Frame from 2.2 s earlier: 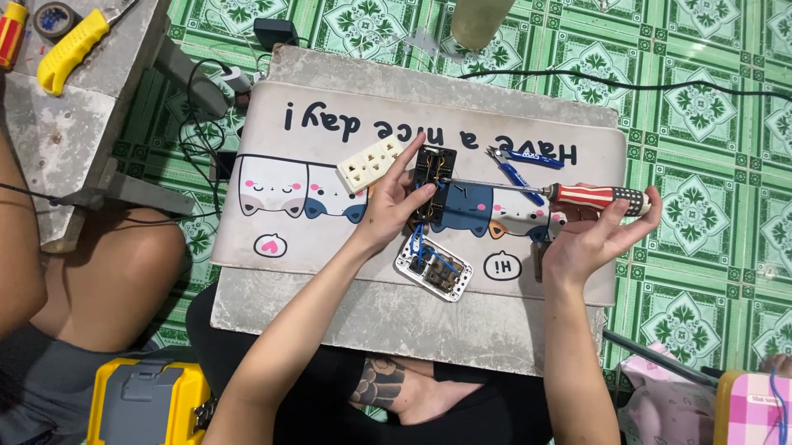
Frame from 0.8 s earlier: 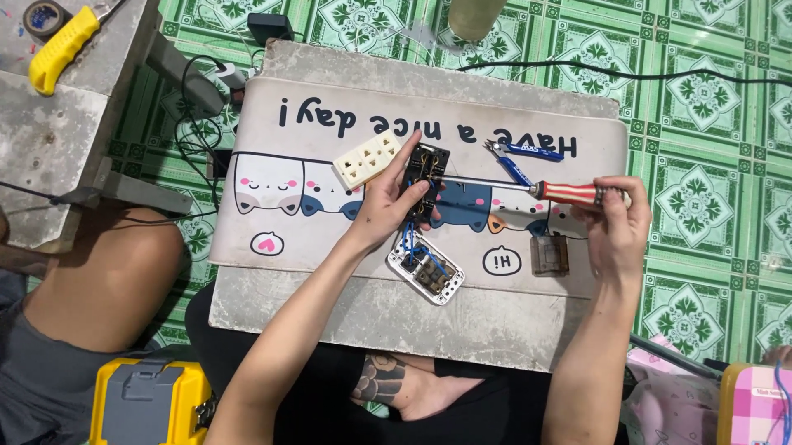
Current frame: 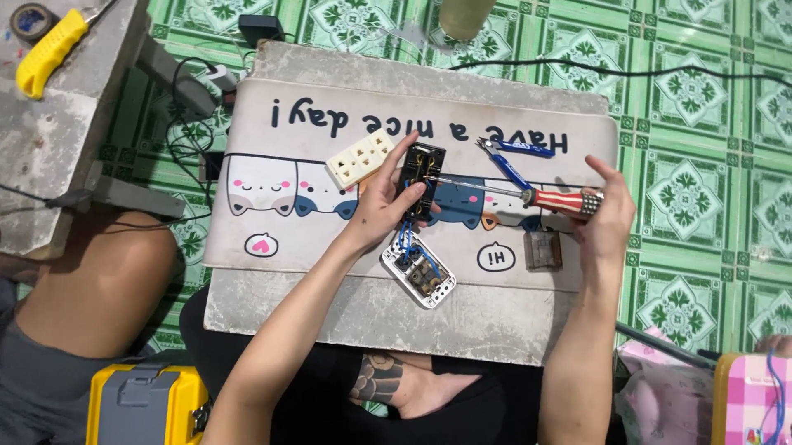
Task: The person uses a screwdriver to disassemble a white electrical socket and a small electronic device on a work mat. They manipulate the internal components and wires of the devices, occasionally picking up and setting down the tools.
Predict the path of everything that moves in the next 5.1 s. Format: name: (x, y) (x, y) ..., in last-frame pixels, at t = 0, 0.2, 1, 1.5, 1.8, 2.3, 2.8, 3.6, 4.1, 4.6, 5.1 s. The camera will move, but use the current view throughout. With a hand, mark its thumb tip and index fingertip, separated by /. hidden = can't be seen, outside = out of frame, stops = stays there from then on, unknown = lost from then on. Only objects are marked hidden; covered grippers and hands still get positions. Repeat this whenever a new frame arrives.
right hand: (627, 176)/(597, 158) (605, 184)/(617, 150) (609, 181)/(603, 155) (610, 185)/(612, 153) (614, 180)/(594, 164) (608, 179)/(597, 161) (607, 178)/(593, 163) (615, 181)/(597, 163) (608, 179)/(593, 163) (606, 190)/(612, 158) (608, 193)/(608, 158)

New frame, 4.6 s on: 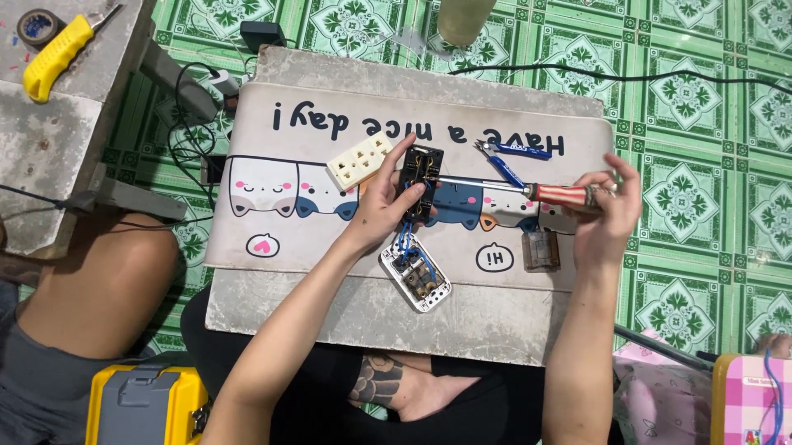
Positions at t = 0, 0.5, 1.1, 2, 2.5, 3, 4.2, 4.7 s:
left hand: (421, 188)/(413, 135) (423, 189)/(415, 136) (421, 186)/(411, 133) (414, 186)/(402, 140) (415, 188)/(403, 141) (409, 183)/(396, 138) (417, 190)/(405, 140) (420, 190)/(409, 140)
right hand: (602, 189)/(607, 158) (603, 191)/(603, 158) (598, 178)/(584, 166) (585, 185)/(585, 160) (589, 190)/(587, 161) (596, 188)/(577, 163) (589, 183)/(584, 159) (585, 188)/(581, 163)

